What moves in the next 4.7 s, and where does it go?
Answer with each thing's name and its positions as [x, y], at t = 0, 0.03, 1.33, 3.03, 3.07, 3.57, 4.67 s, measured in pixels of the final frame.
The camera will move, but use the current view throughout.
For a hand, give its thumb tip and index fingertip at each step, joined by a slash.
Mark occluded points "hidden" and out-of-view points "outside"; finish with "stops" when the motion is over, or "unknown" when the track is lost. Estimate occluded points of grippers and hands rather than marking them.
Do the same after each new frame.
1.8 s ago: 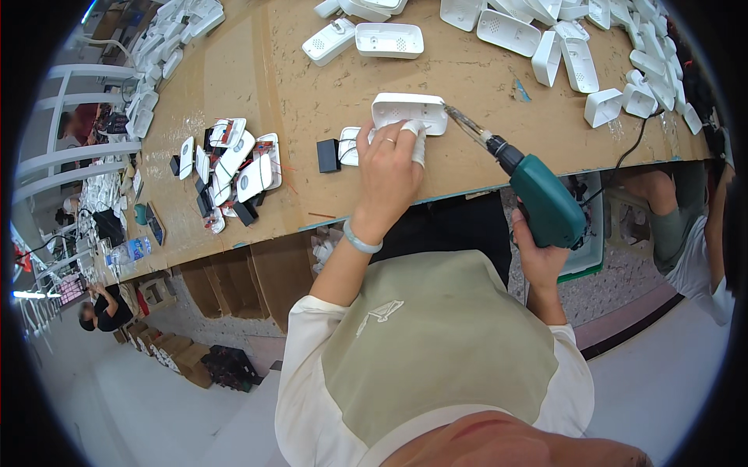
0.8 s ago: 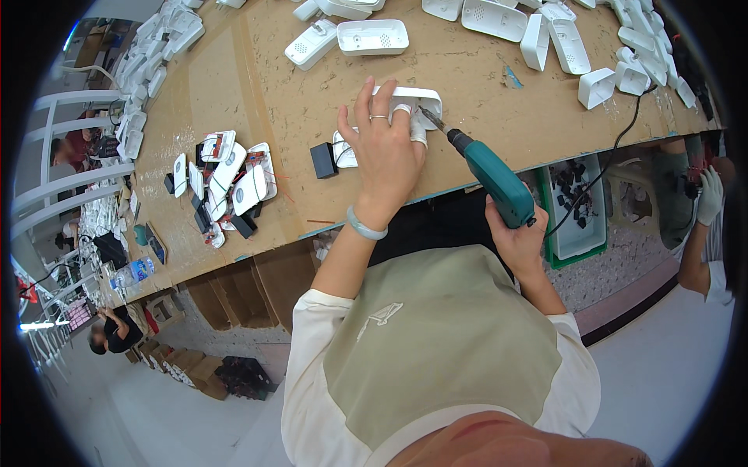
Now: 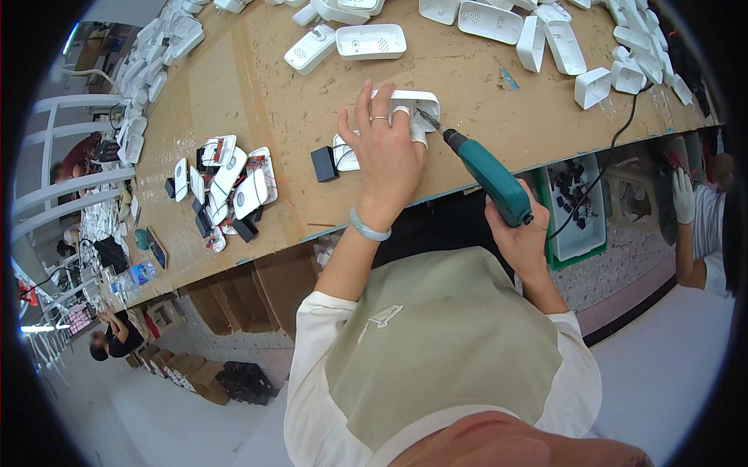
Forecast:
green soldering gun: [487, 174] [488, 174] [519, 189] [485, 168] [485, 168] [514, 180] [520, 160]
left hand: [407, 130]/[405, 123] [407, 130]/[405, 123] [383, 145]/[381, 122] [399, 122]/[400, 112] [399, 121]/[400, 112] [401, 122]/[400, 111] [324, 276]/[321, 269]
right hand: [490, 202]/[497, 182] [490, 201]/[498, 182] [503, 214]/[507, 207] [487, 200]/[497, 180] [487, 200]/[497, 179] [504, 207]/[510, 198] [502, 192]/[509, 185]

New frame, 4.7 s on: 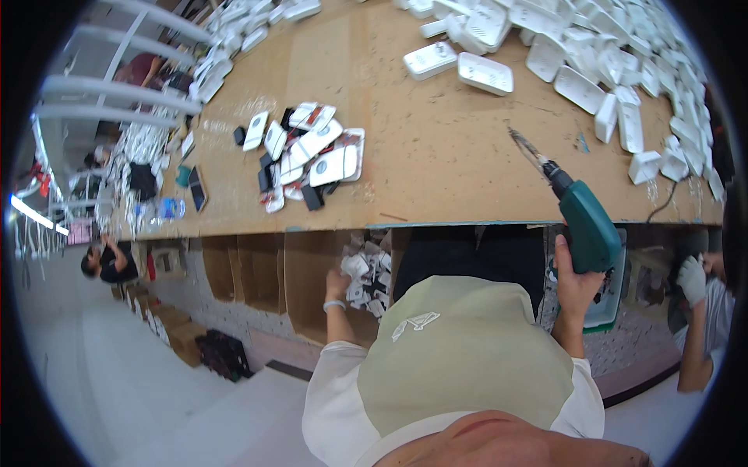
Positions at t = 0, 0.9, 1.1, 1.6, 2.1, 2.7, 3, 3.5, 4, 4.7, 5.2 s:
green soldering gun: [581, 214] [618, 220] [623, 228] [611, 212] [606, 212] [600, 227] [592, 232] [567, 230] [567, 228] [546, 215] [542, 212]
white plastic housing: [485, 74] [500, 65] [496, 93] [496, 129] [496, 129] [496, 129] [505, 138] [511, 148] stops
white cover with wired black battery: [312, 116] [312, 116] [312, 116] [312, 116] [327, 96] [459, 146] [460, 141] [472, 175] [473, 179] [473, 164] hidden
left hand: [351, 274]/[350, 267] [502, 88]/[503, 83] [486, 122]/[483, 119] [332, 118]/[305, 112] [331, 100]/[324, 93] [458, 131]/[460, 117] [484, 161]/[480, 157] [475, 173]/[485, 157] [480, 168]/[479, 157] [482, 162]/[482, 152] [482, 160]/[482, 149]
right hand: [560, 237]/[567, 232] [592, 241]/[602, 226] [595, 243]/[608, 229] [585, 232]/[596, 218] [581, 235]/[591, 219] [577, 242]/[585, 237] [567, 250]/[577, 242] [553, 250]/[558, 247] [554, 246]/[559, 241] [541, 236]/[550, 223] [540, 234]/[549, 218]

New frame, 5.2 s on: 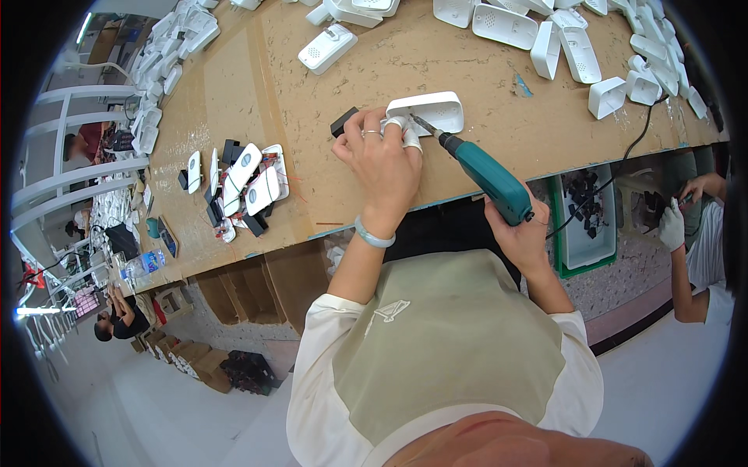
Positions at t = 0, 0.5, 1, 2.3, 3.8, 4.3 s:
green soldering gun: [486, 175] [487, 176] [486, 175] [486, 173] [511, 182] [492, 168]
right hand: [490, 199]/[495, 180] [490, 203]/[496, 183] [491, 203]/[496, 182] [493, 203]/[499, 181] [504, 208]/[510, 199] [491, 195]/[498, 180]

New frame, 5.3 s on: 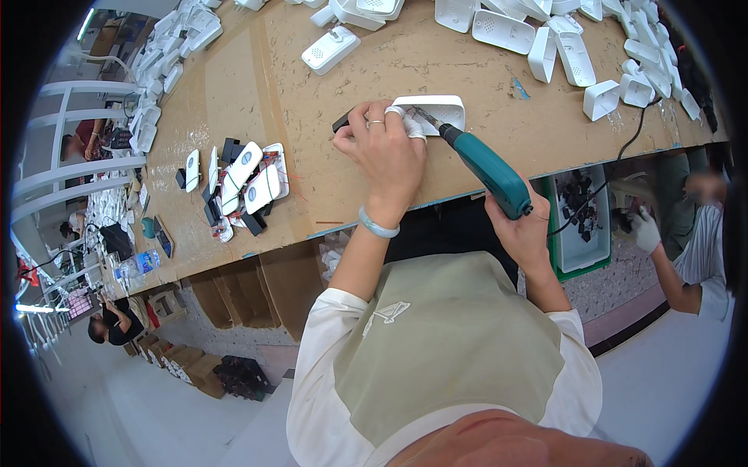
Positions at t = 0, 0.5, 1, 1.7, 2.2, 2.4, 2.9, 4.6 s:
green soldering gun: [486, 166] [542, 191] [548, 188] [560, 166] [570, 168] [598, 179] [574, 162] [570, 173]
white plastic housing: [331, 49] [331, 49] [331, 49] [331, 49] [330, 46] [388, 73] [398, 120] [398, 120]
white cover with wired black battery: [262, 188] [262, 188] [262, 188] [262, 188] [262, 188] [262, 188] [262, 188] [319, 141]
right hand: [490, 196]/[498, 177] [520, 216]/[528, 208] [527, 213]/[537, 201] [535, 199]/[547, 175] [541, 196]/[554, 173] [565, 201]/[578, 183] [544, 189]/[557, 167] [542, 196]/[558, 173]

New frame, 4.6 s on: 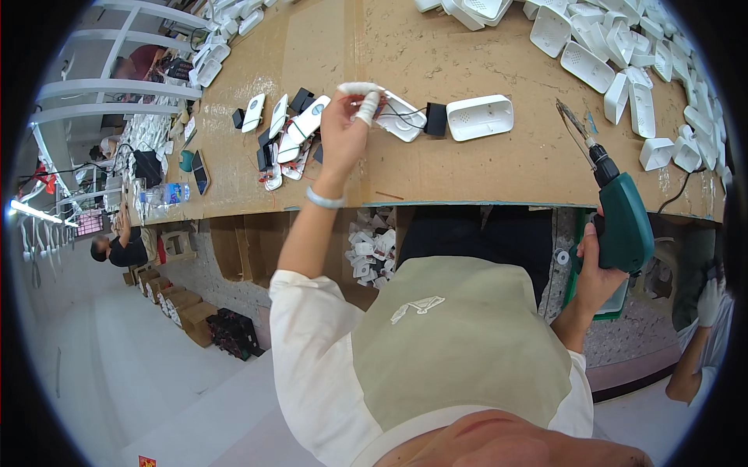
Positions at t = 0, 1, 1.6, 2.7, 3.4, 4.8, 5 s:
green soldering gun: [619, 210] [624, 208] [626, 210] [614, 206] [607, 206] [570, 184] [562, 180]
white plastic housing: [479, 118] [479, 118] [479, 118] [479, 118] [479, 118] [500, 110] [501, 111]
white cover with wired black battery: [399, 117] [396, 124] [390, 116] [384, 130] [396, 117] [487, 163] [487, 163]
left hand: [379, 98]/[379, 94] [373, 108]/[373, 106] [360, 101]/[361, 93] [380, 102]/[383, 88] [396, 91]/[391, 79] [492, 125]/[488, 122] [493, 124]/[489, 122]
right hand: [591, 225]/[608, 207] [594, 223]/[610, 206] [595, 225]/[611, 208] [585, 222]/[599, 209] [579, 224]/[591, 214] [561, 206]/[568, 200] [556, 205]/[565, 193]

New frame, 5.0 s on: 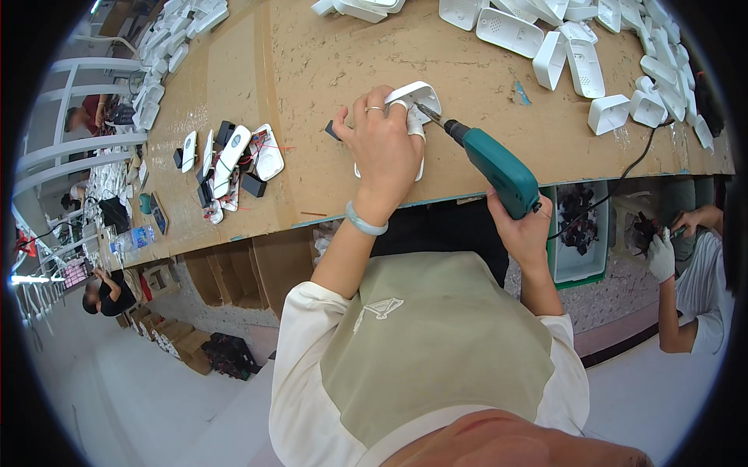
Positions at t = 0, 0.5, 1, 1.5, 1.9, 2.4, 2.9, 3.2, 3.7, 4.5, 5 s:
green soldering gun: [494, 163] [492, 162] [492, 163] [491, 162] [496, 166] [506, 170] [531, 183] [497, 167] [495, 164] [512, 169] [534, 189]
left hand: [407, 119]/[402, 117] [406, 119]/[402, 118] [405, 119]/[402, 118] [406, 119]/[403, 118] [407, 118]/[402, 117] [408, 119]/[402, 116] [405, 125]/[401, 118] [408, 119]/[402, 114] [407, 120]/[402, 114] [407, 122]/[403, 116] [400, 133]/[397, 121]
right hand: [491, 192]/[499, 177] [491, 191]/[498, 176] [492, 191]/[498, 177] [491, 191]/[500, 178] [494, 196]/[502, 183] [497, 199]/[504, 185] [513, 207]/[517, 201] [494, 195]/[501, 180] [492, 193]/[498, 179] [500, 196]/[505, 186] [513, 215]/[518, 209]

